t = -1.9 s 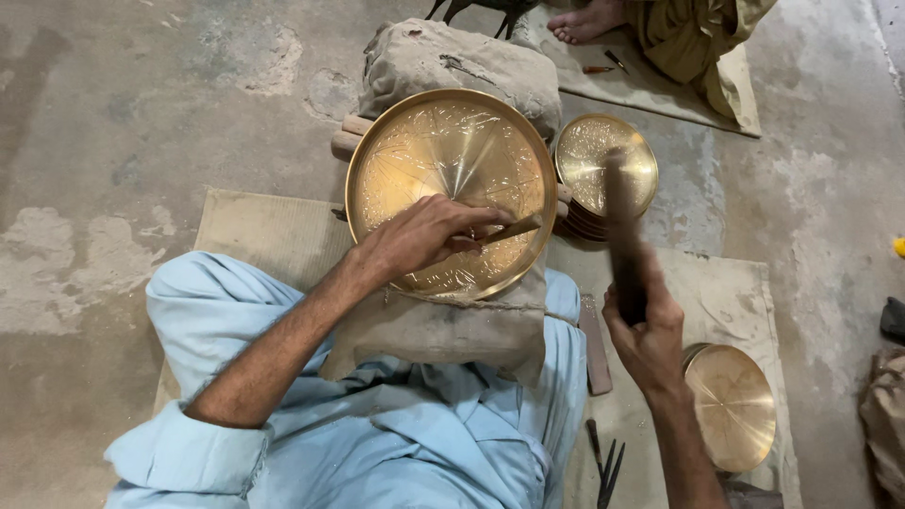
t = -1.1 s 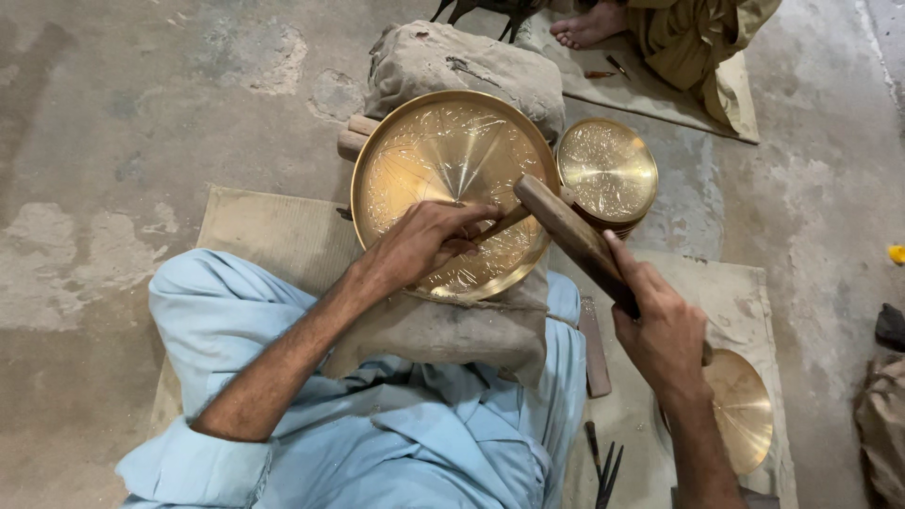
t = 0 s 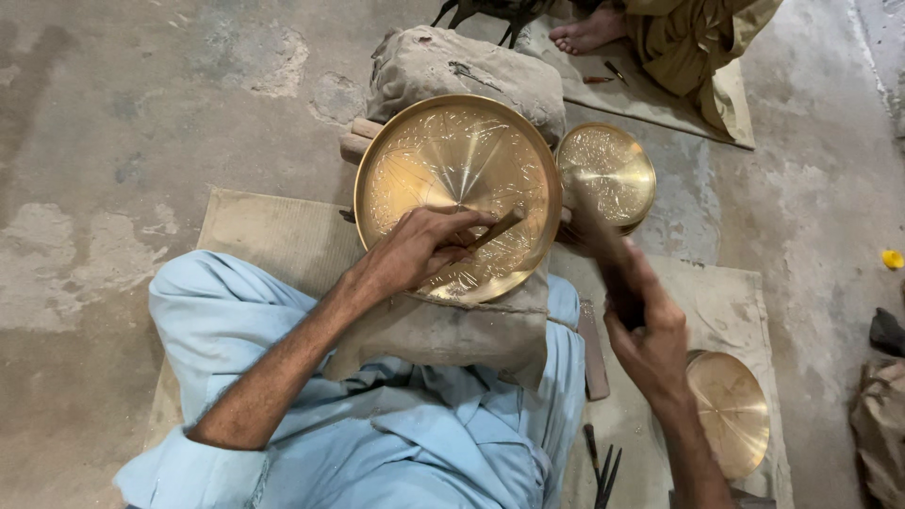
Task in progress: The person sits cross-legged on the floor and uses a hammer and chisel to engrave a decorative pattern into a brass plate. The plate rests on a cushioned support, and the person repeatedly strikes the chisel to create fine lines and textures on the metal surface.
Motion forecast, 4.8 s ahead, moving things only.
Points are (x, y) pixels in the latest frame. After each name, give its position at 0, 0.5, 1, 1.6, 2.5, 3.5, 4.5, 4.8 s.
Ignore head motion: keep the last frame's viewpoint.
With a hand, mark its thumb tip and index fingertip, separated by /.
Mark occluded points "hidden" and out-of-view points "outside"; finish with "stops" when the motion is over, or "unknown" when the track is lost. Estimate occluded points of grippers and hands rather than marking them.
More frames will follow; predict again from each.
long wooden mallet stick: (608, 257) (597, 273) (643, 249) (586, 269) (632, 311) (598, 230) (604, 260) (627, 235)
small engraving chisel: (493, 232) (496, 227) (504, 227) (508, 242) (505, 257) (479, 219) (485, 225) (488, 226)
left hand: (470, 258)/(494, 218) (477, 255)/(500, 209) (479, 255)/(505, 212) (478, 261)/(514, 231) (475, 266)/(508, 246) (471, 246)/(482, 201) (469, 253)/(486, 206) (469, 252)/(491, 207)
right hand: (613, 310)/(628, 245) (599, 339)/(625, 281) (616, 311)/(650, 259) (602, 330)/(622, 279) (586, 343)/(612, 316) (626, 282)/(629, 220) (628, 311)/(626, 245) (631, 297)/(648, 234)

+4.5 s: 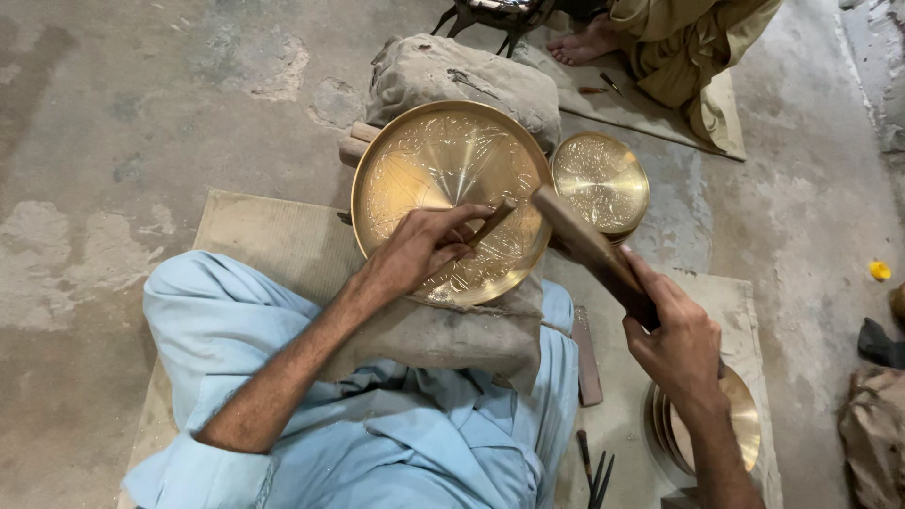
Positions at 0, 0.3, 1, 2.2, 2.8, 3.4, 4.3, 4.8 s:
long wooden mallet stick: (605, 263) (629, 239) (612, 229) (608, 256) (612, 251) (594, 274) (627, 234) (601, 243)
right hand: (628, 314)/(627, 249) (631, 300)/(649, 238) (632, 274)/(630, 211) (631, 297)/(627, 235) (618, 294)/(623, 228) (619, 327)/(622, 264) (615, 291)/(633, 232) (617, 290)/(625, 224)

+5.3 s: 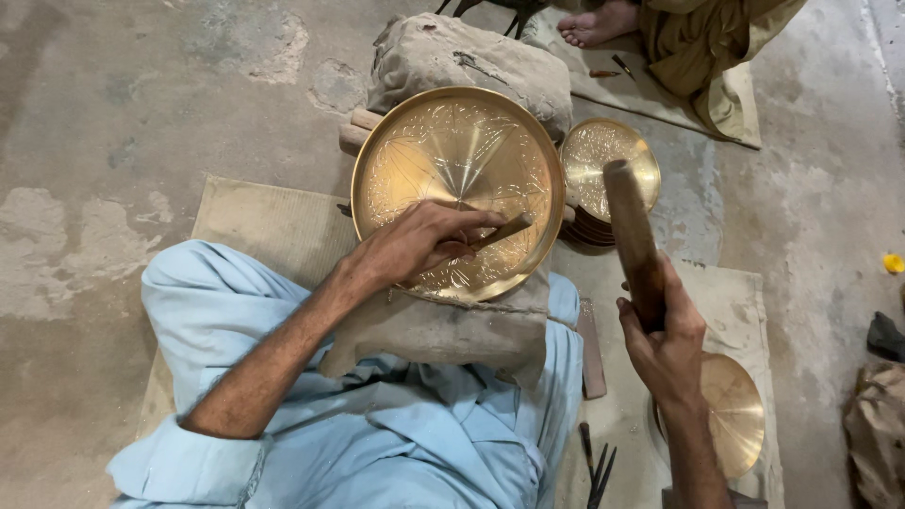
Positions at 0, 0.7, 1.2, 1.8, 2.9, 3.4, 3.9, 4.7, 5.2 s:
long wooden mallet stick: (635, 249) (631, 253) (634, 263) (599, 260) (599, 184) (625, 321) (637, 319) (626, 336) (625, 322)
small engraving chisel: (501, 233) (495, 235) (500, 238) (494, 229) (483, 215) (532, 239) (538, 248) (534, 266) (529, 247)
left hand: (470, 257)/(506, 216) (466, 256)/(501, 218) (470, 258)/(507, 221) (467, 256)/(495, 213) (469, 240)/(490, 194) (503, 255)/(540, 229) (503, 254)/(545, 238) (505, 250)/(542, 250) (499, 260)/(532, 239)
right hand: (625, 306)/(649, 249) (612, 304)/(637, 247) (610, 312)/(649, 260) (618, 294)/(634, 233) (556, 218)/(584, 196) (562, 322)/(576, 321) (603, 336)/(633, 317) (584, 348)/(615, 332) (596, 341)/(624, 312)

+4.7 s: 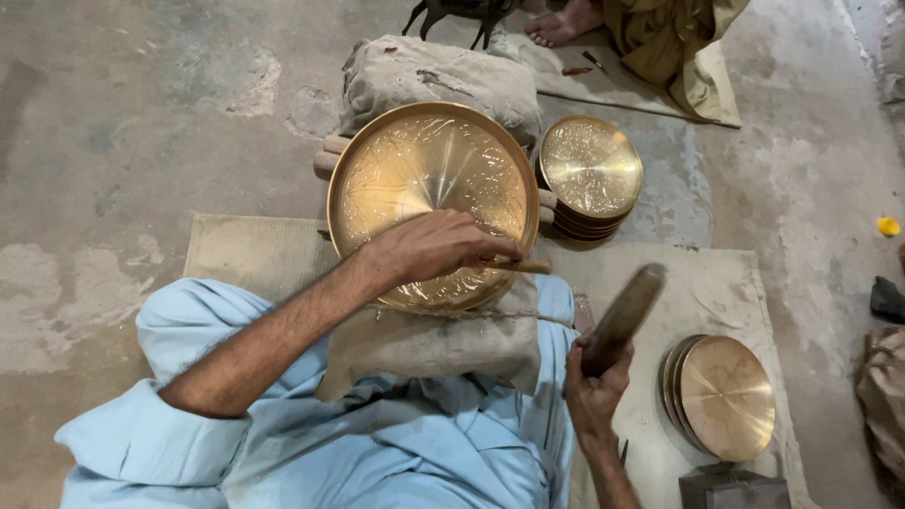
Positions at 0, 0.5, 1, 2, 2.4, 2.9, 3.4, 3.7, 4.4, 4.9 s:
long wooden mallet stick: (618, 325) (615, 311) (636, 293) (626, 365) (582, 310) (641, 306) (623, 322) (574, 312) (583, 296) (629, 309)
small engraving chisel: (515, 266) (509, 248) (509, 239) (511, 278) (506, 243) (509, 254) (509, 264) (505, 260) (496, 243) (501, 262)
left hand: (485, 253)/(521, 250) (481, 264)/(511, 239) (482, 262)/(511, 228) (489, 264)/(520, 263) (476, 263)/(510, 234) (481, 261)/(512, 244) (479, 262)/(511, 251) (480, 264)/(502, 253) (469, 262)/(498, 231) (477, 264)/(501, 251)
right hand: (578, 342)/(606, 322) (589, 334)/(613, 301) (600, 330)/(631, 290) (583, 351)/(603, 343) (583, 352)/(605, 308) (599, 334)/(631, 301) (581, 343)/(609, 321) (577, 352)/(599, 309) (593, 344)/(609, 289) (587, 340)/(618, 308)

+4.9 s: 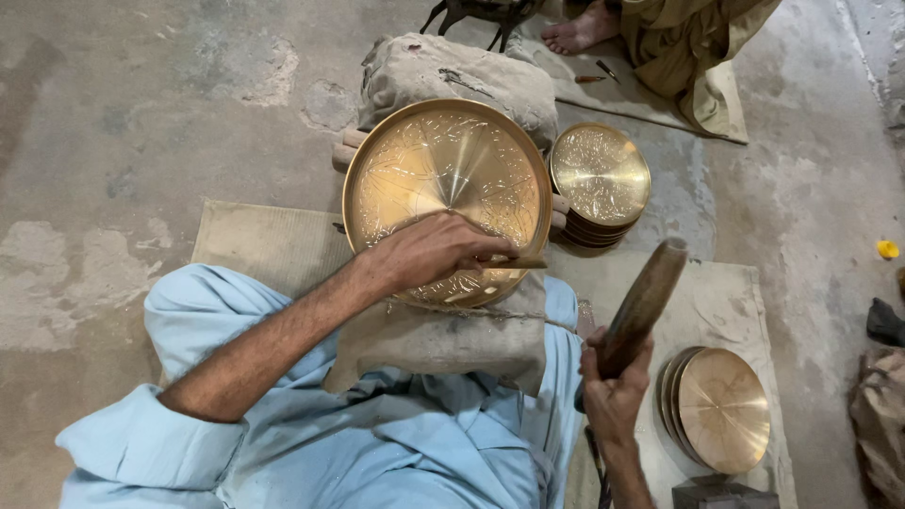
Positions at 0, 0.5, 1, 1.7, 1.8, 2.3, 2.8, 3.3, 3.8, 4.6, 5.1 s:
long wooden mallet stick: (635, 317) (625, 337) (594, 308) (577, 308) (602, 310) (633, 309) (600, 279) (563, 172) (603, 233) (588, 212) (579, 239)
small engraving chisel: (511, 264) (508, 271) (502, 257) (502, 257) (502, 257) (497, 255) (392, 217) (350, 250) (374, 210) (461, 225) (463, 227)
left hand: (487, 266)/(511, 254) (481, 265)/(510, 257) (473, 269)/(506, 245) (471, 270)/(506, 246) (469, 270)/(506, 244) (466, 268)/(501, 244) (400, 259)/(387, 208) (363, 292)/(343, 245) (392, 251)/(368, 199) (454, 259)/(460, 212) (452, 258)/(463, 212)
right hand: (591, 346)/(625, 316) (582, 354)/(615, 330) (586, 349)/(616, 304) (588, 359)/(604, 306) (587, 351)/(622, 306) (592, 342)/(626, 307) (566, 320)/(586, 303) (534, 222)/(557, 199) (550, 278)/(574, 256) (566, 285)/(598, 237) (598, 282)/(596, 215)

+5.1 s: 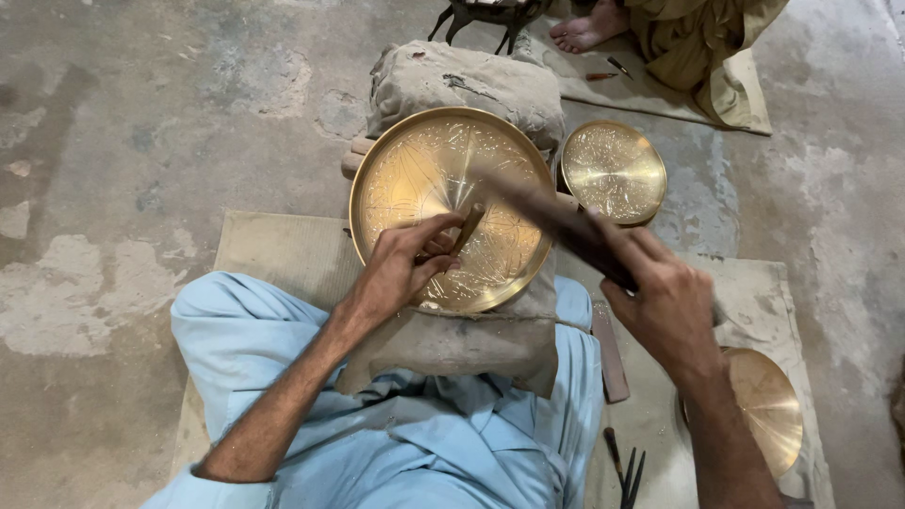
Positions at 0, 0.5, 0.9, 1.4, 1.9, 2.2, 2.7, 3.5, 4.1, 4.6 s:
long wooden mallet stick: (583, 240) (585, 260) (584, 293) (571, 314) (581, 270) (584, 230) (563, 203) (581, 237) (585, 235) (578, 251)
small engraving chisel: (467, 232) (482, 244) (493, 260) (496, 277) (479, 247) (455, 235) (426, 233) (453, 227) (456, 228) (470, 236)
left hand: (457, 263)/(466, 217) (460, 269)/(487, 224) (463, 275)/(497, 248) (461, 272)/(497, 261) (451, 268)/(481, 233) (442, 267)/(451, 219) (438, 260)/(424, 219) (449, 261)/(450, 210) (448, 259)/(453, 212) (454, 268)/(467, 222)
right hand: (604, 283)/(599, 215) (611, 304)/(602, 240) (592, 341)/(610, 281) (581, 355)/(595, 309) (606, 305)/(608, 257) (613, 272)/(601, 206) (583, 223)/(543, 166) (602, 270)/(582, 208) (606, 267)/(579, 209) (613, 295)/(588, 228)

